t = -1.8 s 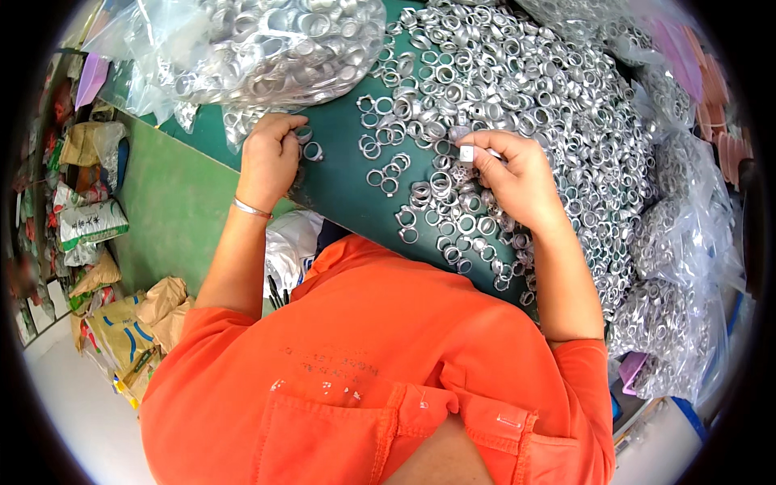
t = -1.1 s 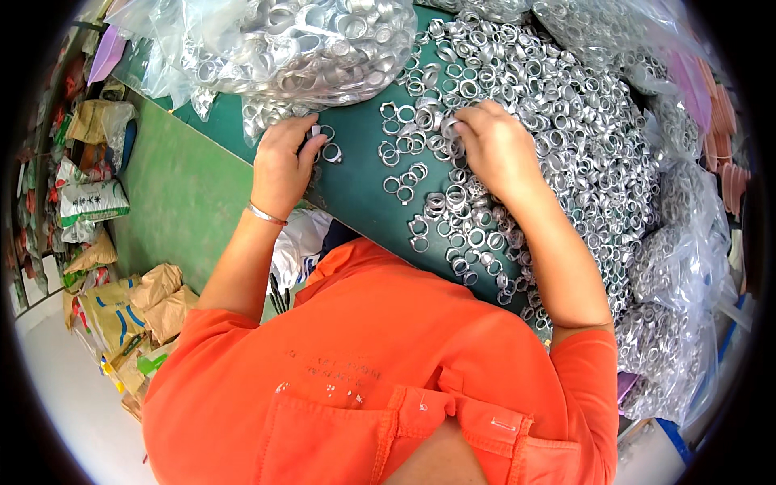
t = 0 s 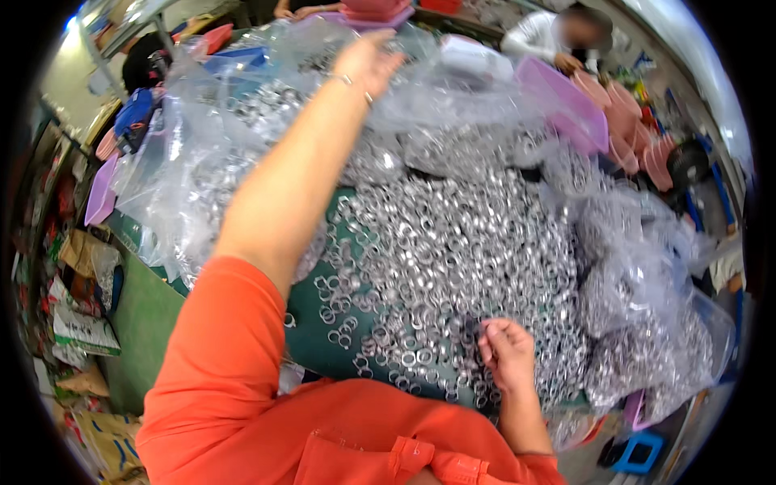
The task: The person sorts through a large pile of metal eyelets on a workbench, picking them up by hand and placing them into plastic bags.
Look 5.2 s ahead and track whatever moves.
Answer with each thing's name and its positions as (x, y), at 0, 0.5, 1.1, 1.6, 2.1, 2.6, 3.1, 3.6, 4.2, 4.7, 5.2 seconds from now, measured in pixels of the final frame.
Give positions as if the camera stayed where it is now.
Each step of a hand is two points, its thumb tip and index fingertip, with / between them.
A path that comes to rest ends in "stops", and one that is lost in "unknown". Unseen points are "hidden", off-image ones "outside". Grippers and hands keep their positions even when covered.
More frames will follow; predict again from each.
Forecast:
silver metal ring: (481, 329) (524, 332) hidden hidden hidden hidden hidden hidden hidden hidden hidden
ornate silver ring: hidden hidden hidden (497, 291) (612, 294) hidden hidden hidden hidden hidden hidden
small silver ring: hidden hidden hidden hidden hidden hidden hidden hidden (467, 329) (486, 310) hidden
left hand: (379, 39)/(383, 46) (450, 163)/(460, 151) (428, 229)/(436, 229) (425, 295)/(428, 288) (442, 286)/(447, 280) (451, 271)/(454, 264) (456, 323)/(459, 311) (454, 321)/(450, 311) (433, 324)/(436, 315) (437, 331)/(443, 325) (452, 296)/(454, 289)
right hand: (492, 325)/(482, 322) (545, 321)/(528, 308) (673, 326)/(674, 328) (509, 298)/(510, 291) (579, 294)/(596, 292) (486, 306)/(488, 302) (480, 330)/(482, 323) (500, 315)/(499, 314) (467, 333)/(472, 325) (492, 310)/(486, 300) (636, 219)/(635, 214)

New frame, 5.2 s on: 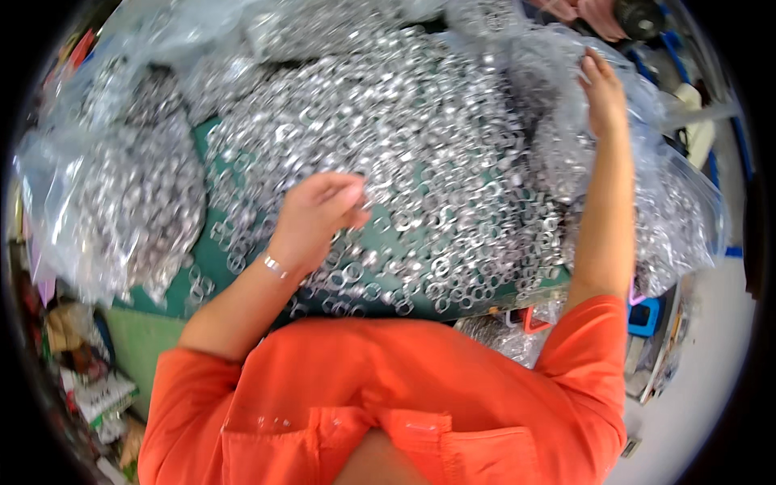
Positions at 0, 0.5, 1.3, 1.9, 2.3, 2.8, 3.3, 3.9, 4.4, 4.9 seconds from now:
silver band ring: hidden (402, 186) (385, 216) (410, 225) (425, 222) (443, 219) (660, 137) hidden hidden hidden
thin silver ring: hidden hidden (349, 223) (397, 200) (334, 231) (440, 198) (661, 126) (661, 134) hidden hidden
silver metal ring: hidden hidden hidden hidden (237, 224) (242, 231) (242, 208) (239, 232) (276, 223) (322, 205)
left hand: (357, 194)/(359, 183) (322, 170)/(332, 166) (307, 200)/(307, 188) (330, 253)/(322, 242) (245, 235)/(234, 231) (245, 234)/(238, 231) (240, 213)/(234, 211) (231, 222)/(236, 209) (259, 224)/(271, 199) (313, 211)/(323, 182)
right hand: (586, 62)/(583, 56) (397, 183)/(387, 169) (359, 223)/(355, 216) (399, 203)/(389, 196) (335, 229)/(331, 222) (444, 203)/(431, 183) (664, 122)/(660, 120) (667, 128)/(663, 125) (619, 123)/(620, 121) (573, 55)/(561, 44)

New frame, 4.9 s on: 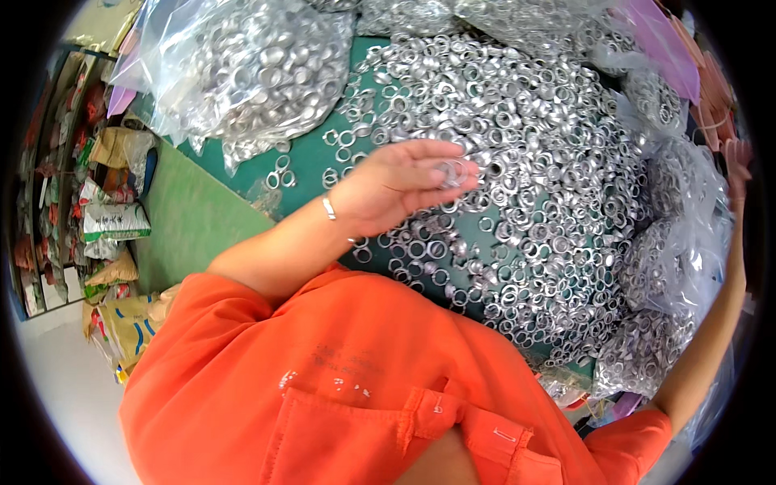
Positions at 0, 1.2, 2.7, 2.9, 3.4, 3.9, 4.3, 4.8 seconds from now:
silver metal ring: hidden hidden (415, 126) (491, 126) (646, 152) hidden hidden hidden
wide silver ring: hidden hidden hidden hidden hidden hidden (458, 147) (431, 110)
left hand: (441, 174)/(460, 153) (340, 163)/(340, 152) (360, 133)/(372, 118) (429, 164)/(434, 119) (405, 134)/(408, 104) (374, 157)/(366, 123) (442, 179)/(456, 150) (440, 116)/(439, 97)
right hand: (711, 180)/(707, 163) (375, 158)/(368, 152) (431, 134)/(421, 135) (454, 133)/(422, 137) (659, 134)/(654, 125) (707, 164)/(708, 154) (565, 158)/(566, 151) (501, 155)/(501, 147)

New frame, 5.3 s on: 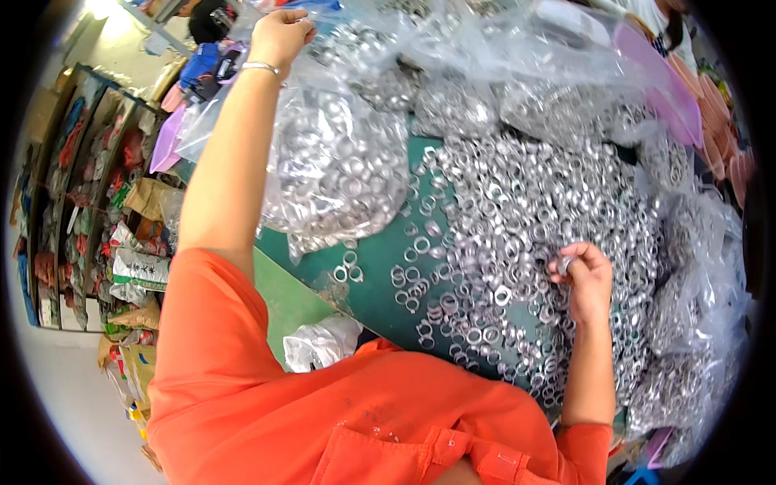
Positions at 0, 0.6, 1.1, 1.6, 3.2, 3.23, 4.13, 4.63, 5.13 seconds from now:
domed silver ring: (565, 264) (522, 260) (489, 246) hidden (504, 321) (504, 323) (457, 282) (460, 269) (461, 258)
silver metal ring: hidden hidden hidden (516, 250) hidden hidden hidden hidden (467, 238)
left hand: (313, 22)/(305, 18) (524, 271)/(530, 251) (505, 255)/(509, 246) (511, 244)/(516, 244) (518, 304)/(513, 308) (519, 304)/(513, 310) (471, 296)/(474, 284) (485, 240)/(496, 240) (465, 216)/(489, 236)
right hand: (567, 259)/(561, 247) (544, 254)/(531, 246) (559, 235)/(559, 228) (523, 259)/(526, 253) (512, 316)/(514, 316) (513, 316)/(515, 317) (560, 319)/(564, 342) (552, 162)/(561, 162) (544, 158)/(552, 148)

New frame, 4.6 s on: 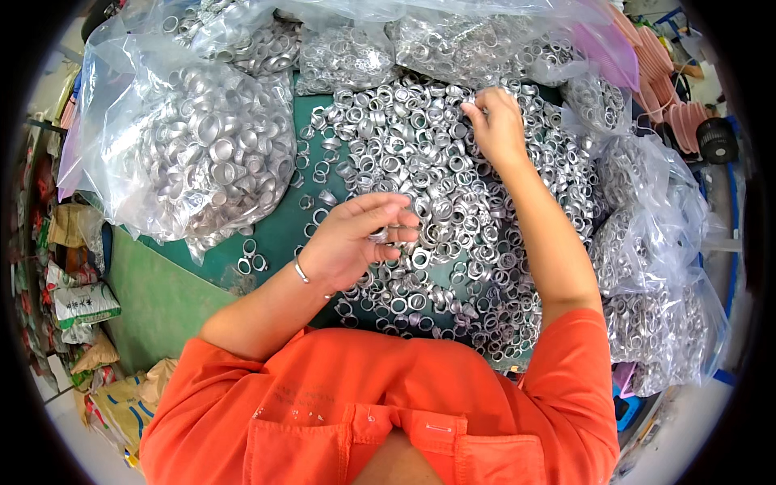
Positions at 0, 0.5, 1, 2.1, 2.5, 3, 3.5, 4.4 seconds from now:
domed silver ring: (367, 241) (369, 226) (376, 203) hidden hidden hidden hidden hidden
wide silver ring: hidden (456, 94) (463, 131) (546, 271) (719, 337) hidden hidden hidden
left hand: (391, 204)/(406, 200) (365, 177)/(396, 196) (360, 176)/(384, 169) (477, 257)/(500, 233) (444, 238)/(463, 222) (418, 242)/(435, 217) (434, 239)/(441, 223) (303, 248)/(305, 239)
right hand: (465, 106)/(476, 106) (455, 102)/(465, 91) (468, 140)/(469, 135) (566, 255)/(552, 253) (715, 328)/(720, 334) (649, 252)/(656, 243) (531, 238)/(535, 230) (395, 261)/(387, 255)

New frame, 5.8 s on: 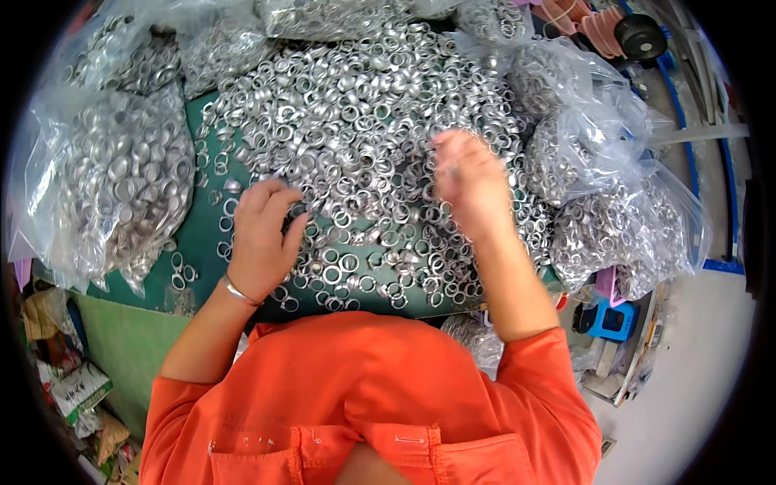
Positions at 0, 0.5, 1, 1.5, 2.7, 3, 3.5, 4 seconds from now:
left hand: (300, 218)/(299, 201) (330, 255)/(329, 211) (375, 203)/(381, 191) (410, 159)/(415, 157) (382, 120)/(380, 123) (371, 220)/(370, 212) (363, 211)/(369, 202) (400, 237)/(398, 234)
right hand: (452, 139)/(436, 141) (519, 80)/(518, 69) (410, 195)/(406, 192) (438, 145)/(436, 137) (434, 135)/(433, 124) (436, 179)/(437, 170) (401, 187)/(409, 182) (434, 231)/(429, 229)

